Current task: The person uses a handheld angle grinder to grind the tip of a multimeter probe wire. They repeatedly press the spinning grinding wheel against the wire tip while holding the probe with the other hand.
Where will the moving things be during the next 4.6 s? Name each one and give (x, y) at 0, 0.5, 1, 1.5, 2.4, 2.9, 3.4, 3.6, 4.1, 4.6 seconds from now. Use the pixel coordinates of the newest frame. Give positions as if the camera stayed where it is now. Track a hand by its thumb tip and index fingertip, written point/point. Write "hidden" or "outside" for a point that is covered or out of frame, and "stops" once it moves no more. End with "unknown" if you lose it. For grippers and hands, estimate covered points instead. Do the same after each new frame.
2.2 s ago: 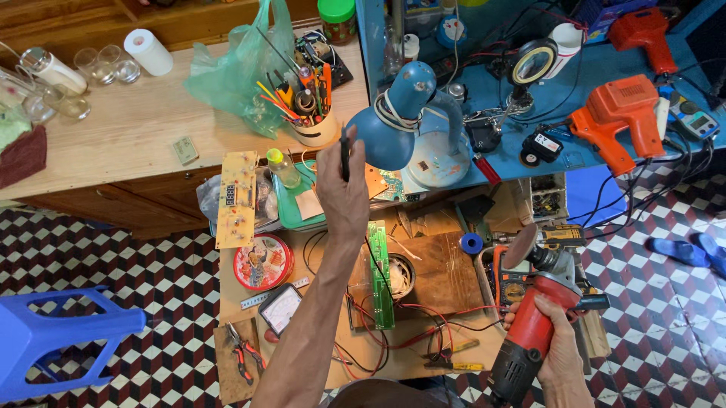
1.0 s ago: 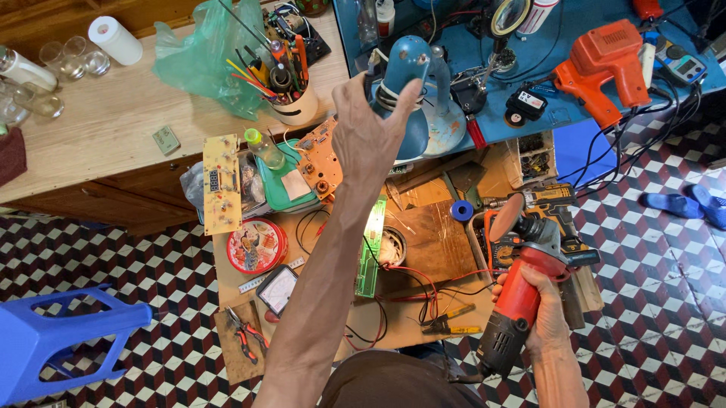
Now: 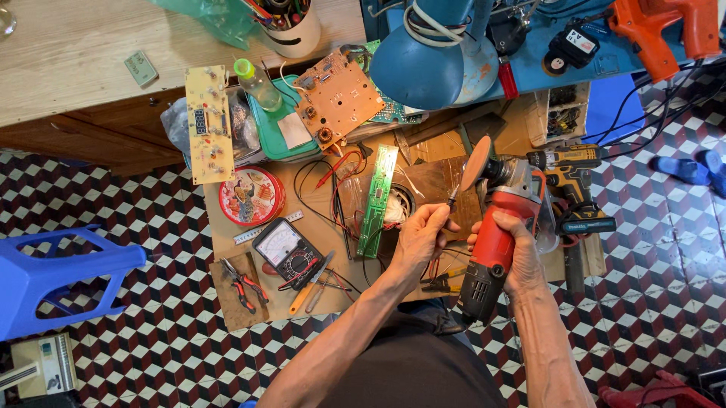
black multimeter probe: (446, 211) (449, 217) (450, 220) (441, 223) (440, 228) stops
left hand: (443, 209)/(451, 213) (446, 215)/(454, 213) (447, 219)/(453, 214) (438, 222)/(446, 216) (436, 226)/(444, 222) (439, 227)/(443, 222) (443, 231)/(444, 225) (444, 232)/(444, 225) (448, 235)/(445, 228) (442, 231)/(446, 226)
right hand: (500, 215)/(490, 212) (500, 218)/(490, 214) (498, 222)/(485, 220) (487, 221)/(479, 217) (485, 226)/(474, 223) (485, 226)/(474, 224) (487, 228)/(477, 224) stops

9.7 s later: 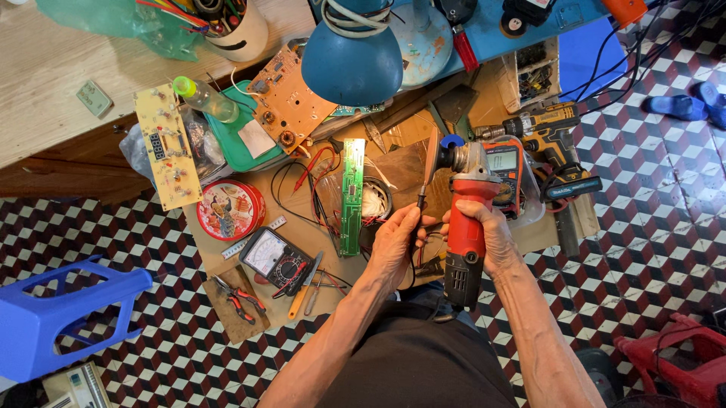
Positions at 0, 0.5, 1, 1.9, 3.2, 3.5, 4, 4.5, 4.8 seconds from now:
red angle grinder: (467, 226) (467, 225) (468, 226) (503, 225) (503, 223) (502, 223) (496, 217) (474, 202) (470, 201)
black multimeter probe: (419, 212) (420, 212) (419, 212) (367, 174) (374, 173) (373, 171) (377, 176) (404, 191) (408, 189)
left hand: (413, 211)/(421, 204) (418, 212)/(423, 205) (422, 215)/(422, 207) (357, 162)/(364, 140) (375, 164)/(375, 139) (362, 162)/(370, 136) (369, 165)/(380, 146) (399, 183)/(412, 166) (399, 184)/(416, 173)
right hand: (465, 203)/(454, 204) (466, 203)/(454, 204) (468, 204)/(458, 203) (507, 199)/(496, 196) (506, 198)/(498, 192) (503, 198)/(495, 192) (497, 193)/(489, 187) (472, 174)/(463, 169) (466, 172)/(459, 166)

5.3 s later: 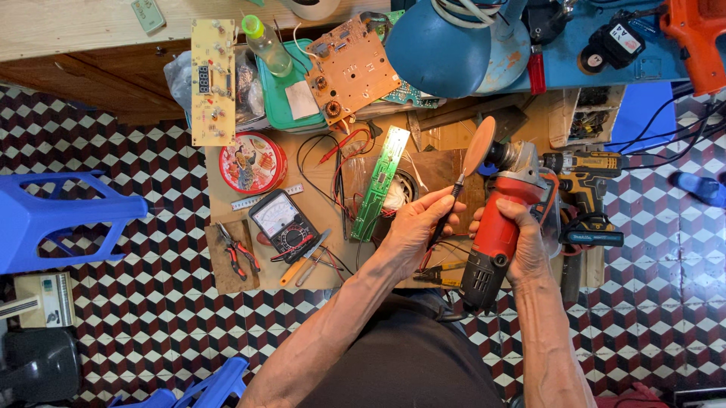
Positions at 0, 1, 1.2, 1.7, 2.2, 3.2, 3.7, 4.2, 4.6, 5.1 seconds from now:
left hand: (446, 200)/(456, 188) (448, 205)/(452, 192) (448, 206)/(452, 192) (447, 208)/(448, 193) (446, 208)/(447, 195) (451, 211)/(449, 198) (450, 211)/(451, 201) (450, 209)/(452, 201) (453, 211)/(450, 199) (436, 196)/(440, 184)
right hand: (503, 203)/(494, 195) (502, 206)/(490, 200) (500, 208)/(491, 199) (498, 210)/(485, 206) (497, 210)/(484, 206) (498, 211)/(486, 206) (498, 210)/(486, 207) (499, 211)/(486, 207) (499, 211)/(484, 211) (514, 213)/(503, 206)

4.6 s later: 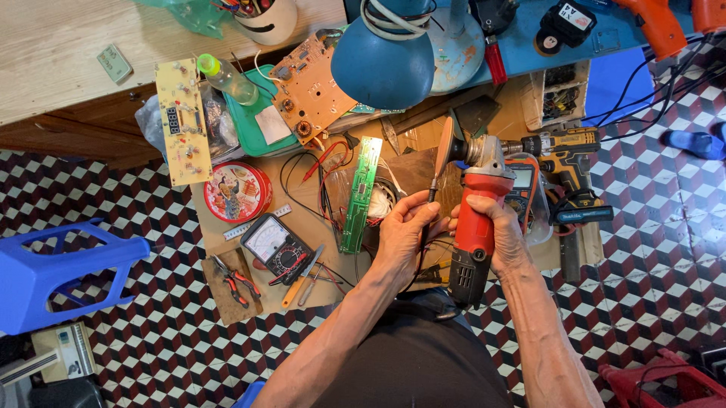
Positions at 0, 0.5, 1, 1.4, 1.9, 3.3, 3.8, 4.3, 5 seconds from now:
red angle grinder: (475, 224) (491, 224) (499, 228) (499, 229) (500, 230) (530, 328) (553, 317) (574, 322) (577, 316)
black multimeter probe: (429, 206) (416, 200) (413, 186) (400, 178) (400, 178) (436, 225) (415, 223) (427, 194) (427, 194)
red multimeter probe: hidden hidden (420, 258) (420, 258) (420, 258) (420, 258) (420, 258) (424, 253) (430, 246)
left hand: (432, 206)/(430, 195) (411, 195)/(415, 182) (400, 181)/(412, 160) (387, 168)/(398, 145) (382, 169)/(393, 141) (436, 224)/(449, 208) (429, 204)/(439, 216) (470, 246)/(479, 228) (427, 248)/(429, 241)
right hand: (476, 200)/(464, 201) (493, 200)/(483, 194) (505, 205)/(495, 199) (506, 207)/(497, 199) (505, 209)/(498, 202) (550, 307)/(532, 297) (568, 298)/(552, 284) (583, 302)/(564, 292) (583, 296)/(561, 293)

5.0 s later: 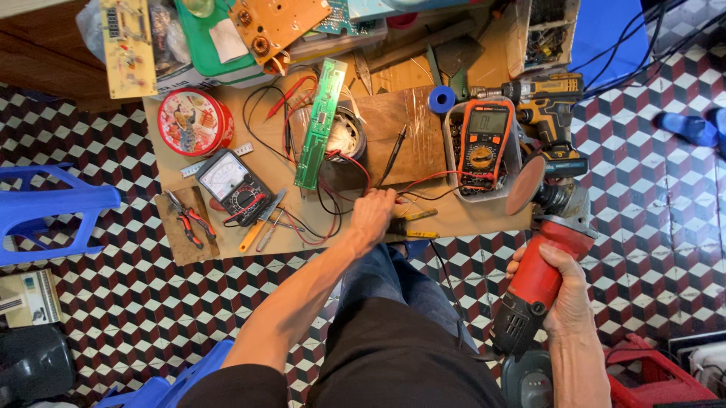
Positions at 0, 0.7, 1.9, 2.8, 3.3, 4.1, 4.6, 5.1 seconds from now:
red angle grinder: (539, 272) (463, 163) (457, 155) stops
red multimeter probe: (399, 201) (402, 182) (405, 143) (408, 148) stops
left hand: (394, 198)/(396, 191) (389, 180)/(406, 183) (395, 126)/(416, 129) (396, 130)/(420, 136) (399, 130)/(419, 134) (407, 135)/(418, 138) (412, 140)/(416, 140) (414, 141)/(413, 141)
right hand: (546, 249)/(526, 249) (463, 133)/(456, 134) (458, 126)/(449, 125) stops

